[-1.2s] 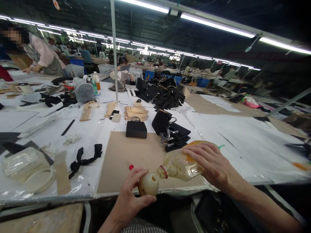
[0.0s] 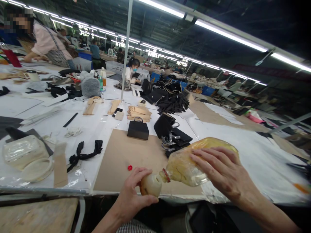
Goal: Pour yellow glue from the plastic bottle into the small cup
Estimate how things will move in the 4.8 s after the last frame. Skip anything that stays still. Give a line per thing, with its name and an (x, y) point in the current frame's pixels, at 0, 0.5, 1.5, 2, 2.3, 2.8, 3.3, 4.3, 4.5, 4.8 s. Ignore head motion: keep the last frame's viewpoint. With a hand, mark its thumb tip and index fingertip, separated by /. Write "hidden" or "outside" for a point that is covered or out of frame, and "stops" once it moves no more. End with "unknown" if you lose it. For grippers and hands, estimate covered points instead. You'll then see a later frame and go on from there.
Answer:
large plastic glue bottle: (200, 162) (202, 159) (202, 158) (202, 158) (202, 157) (209, 158) (214, 160) (214, 161) (213, 160) (211, 160)
right hand: (208, 166)/(193, 156) (210, 164)/(194, 154) (210, 164)/(194, 154) (210, 164)/(193, 154) (209, 162)/(193, 153) (214, 161)/(200, 152) (221, 165)/(203, 156) (220, 165)/(203, 157) (219, 164)/(203, 156) (218, 163)/(200, 156)

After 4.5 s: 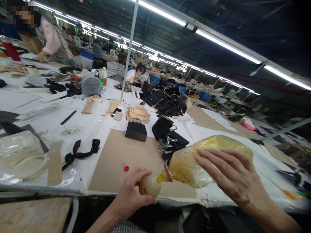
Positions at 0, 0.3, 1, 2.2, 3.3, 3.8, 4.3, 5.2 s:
large plastic glue bottle: (209, 162) (207, 161) (208, 159) (205, 157) (204, 158) (204, 159) (203, 158) (199, 157)
left hand: (156, 204)/(154, 175) (155, 203)/(152, 175) (156, 200)/(154, 172) (155, 196)/(153, 170) (153, 198)/(151, 172) (153, 200)/(151, 173) (153, 199)/(151, 173) (151, 197)/(149, 171)
right hand: (215, 166)/(200, 157) (213, 165)/(197, 157) (214, 166)/(199, 155) (211, 163)/(197, 153) (210, 164)/(196, 154) (210, 164)/(195, 155) (210, 163)/(194, 154) (205, 161)/(189, 153)

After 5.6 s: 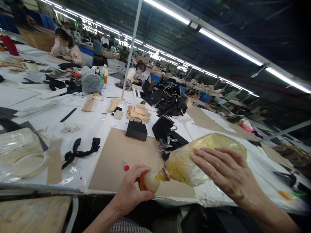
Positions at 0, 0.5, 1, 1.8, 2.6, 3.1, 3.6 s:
large plastic glue bottle: (204, 160) (206, 159) (206, 161) (206, 164) (197, 170) (197, 175) (202, 177)
left hand: (154, 198)/(152, 172) (155, 198)/(153, 171) (154, 198)/(153, 172) (157, 199)/(154, 172) (158, 197)/(155, 171) (158, 196)/(155, 172) (156, 190)/(154, 170)
right hand: (211, 165)/(195, 156) (213, 166)/(197, 155) (213, 166)/(197, 157) (212, 168)/(197, 158) (206, 171)/(196, 160) (208, 175)/(195, 164) (208, 179)/(196, 165)

